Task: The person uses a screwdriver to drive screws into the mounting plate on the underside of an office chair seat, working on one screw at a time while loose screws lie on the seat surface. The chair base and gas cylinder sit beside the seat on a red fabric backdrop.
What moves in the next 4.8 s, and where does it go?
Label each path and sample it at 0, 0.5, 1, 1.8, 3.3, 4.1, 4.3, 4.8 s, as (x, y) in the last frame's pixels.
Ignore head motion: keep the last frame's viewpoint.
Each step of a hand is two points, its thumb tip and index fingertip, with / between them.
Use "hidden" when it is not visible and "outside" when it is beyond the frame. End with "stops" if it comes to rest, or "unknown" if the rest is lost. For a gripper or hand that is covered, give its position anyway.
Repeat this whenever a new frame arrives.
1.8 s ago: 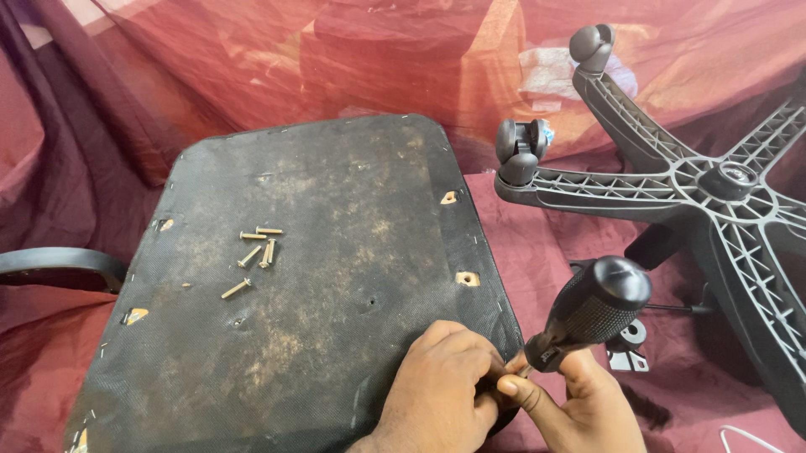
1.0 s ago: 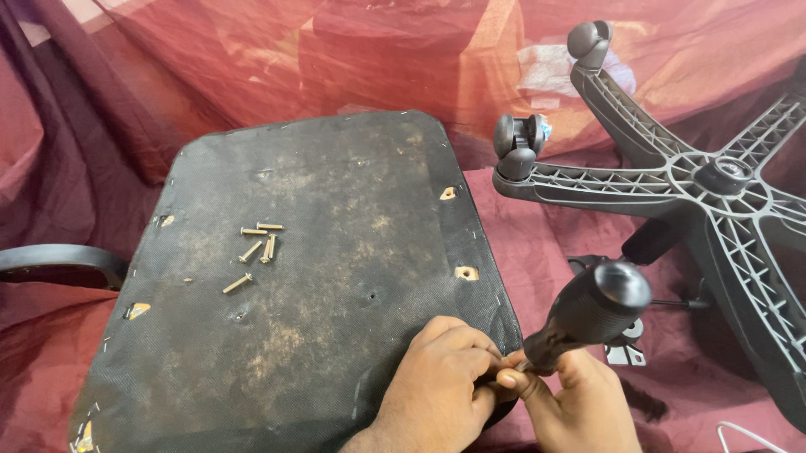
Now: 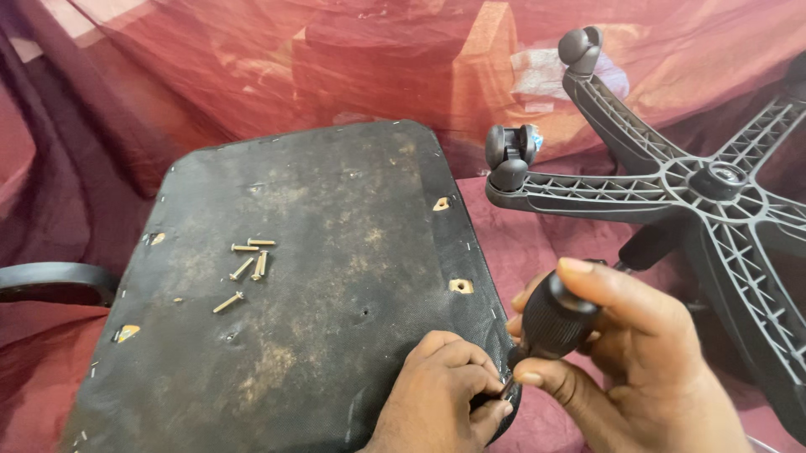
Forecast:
black-handled screwdriver: (542, 335) (543, 346) (516, 354) (518, 351) (534, 355) (526, 369) (519, 365) (516, 375)
left hand: (503, 413)/(496, 396) (500, 409)/(495, 392) (500, 409)/(493, 389) (496, 417)/(485, 395) (492, 424)/(481, 405) (492, 414)/(494, 398) stops
right hand: (525, 384)/(576, 276) (532, 374)/(588, 291) (521, 347)/(523, 303) (520, 390)/(548, 310) (541, 349)/(557, 309) (562, 345)/(534, 330) (561, 334)/(529, 329) (542, 342)/(514, 329)

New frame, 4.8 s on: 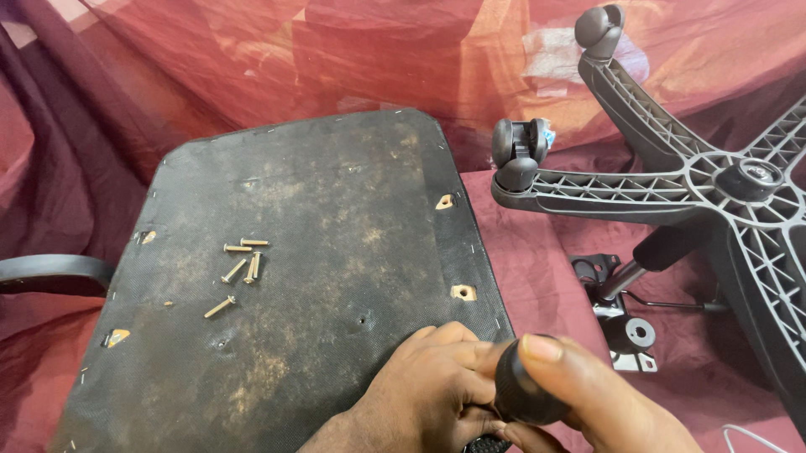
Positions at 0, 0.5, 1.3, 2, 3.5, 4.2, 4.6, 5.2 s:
black-handled screwdriver: (520, 390) (527, 403) (536, 369) (594, 326) (565, 362) (545, 386) (529, 352) (572, 362)
left hand: (495, 431)/(498, 414) (487, 429)/(496, 416) (494, 422)/(492, 409) (491, 414)/(498, 402) (486, 410)/(505, 376) (502, 437)/(495, 414) (500, 431)/(492, 410) (487, 410)/(506, 407)
right hand: (549, 357)/(519, 339) (553, 375)/(553, 385) (527, 380)/(551, 328) (559, 338)/(571, 379) (562, 300)/(529, 327) (589, 312)/(563, 328) (587, 312)/(525, 266) (575, 396)/(562, 424)

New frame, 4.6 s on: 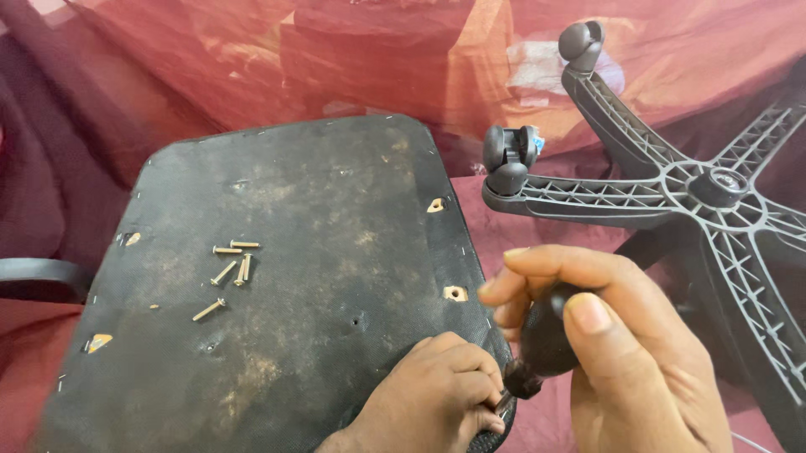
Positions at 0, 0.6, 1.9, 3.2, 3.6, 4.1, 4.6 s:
black-handled screwdriver: (538, 352) (585, 360) (560, 389) (585, 385) (579, 380) (582, 400) (576, 393)
left hand: (497, 430)/(489, 410) (485, 411)/(504, 407) (495, 429)/(489, 415) (491, 426)/(492, 415) (507, 440)/(494, 417) (494, 420)/(495, 415) (499, 430)/(494, 418)
right hand: (596, 313)/(530, 270) (596, 391)/(574, 419) (593, 314)/(567, 353) (614, 301)/(575, 355) (650, 292)/(586, 331) (598, 319)/(568, 434) (676, 313)/(576, 372)

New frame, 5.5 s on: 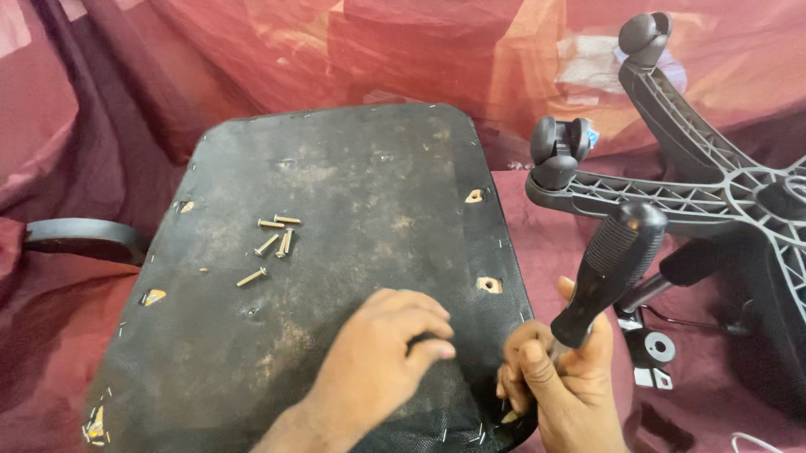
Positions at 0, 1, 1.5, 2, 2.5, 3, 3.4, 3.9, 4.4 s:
black-handled screwdriver: (587, 302) (603, 307) (605, 305) (600, 274) (598, 181) (573, 199) (554, 203) (551, 212) (533, 212)
brass-coloured screw: (252, 277) (376, 260) (490, 266) (493, 275) (489, 266) hidden hidden hidden hidden
left hand: (448, 350)/(441, 336) (383, 268)/(380, 257) (491, 267)/(491, 253) (494, 278)/(497, 269) (494, 285)/(484, 276) (475, 282)/(481, 269) (478, 284)/(483, 268) (467, 279)/(480, 269) (471, 283)/(480, 269)
right hand: (530, 352)/(564, 289) (555, 352)/(542, 338) (556, 347)/(547, 343) (564, 315)/(548, 315) (520, 229)/(535, 208) (508, 241)/(521, 227) (506, 247)/(516, 236) (498, 251)/(516, 240) (485, 258)/(509, 246)

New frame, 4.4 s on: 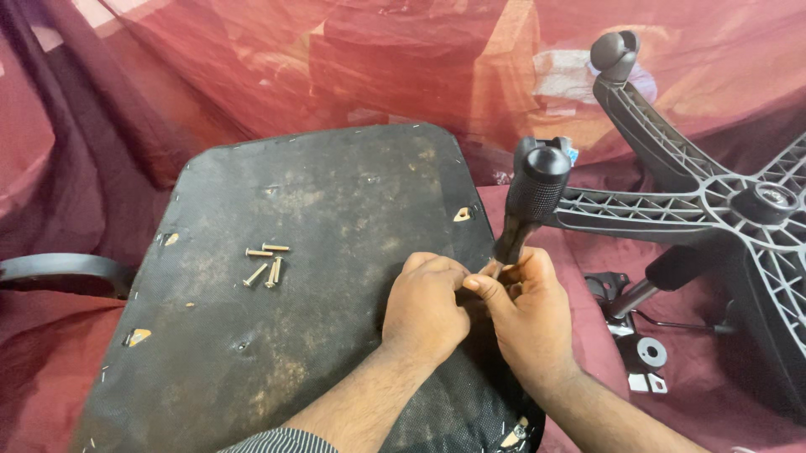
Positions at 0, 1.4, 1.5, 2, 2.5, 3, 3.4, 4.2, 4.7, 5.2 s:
black-handled screwdriver: (515, 232) (512, 221) (512, 221) (541, 228) (514, 213) (498, 232) (493, 228) (494, 220) (505, 224) (507, 224)
right hand: (471, 279)/(494, 266) (479, 277)/(490, 273) (478, 279)/(489, 272) (486, 278)/(480, 260) (481, 280)/(478, 260) (472, 287)/(480, 282) (484, 281)/(485, 279) (488, 279)/(483, 266) (486, 280)/(493, 281) (479, 282)/(480, 271)

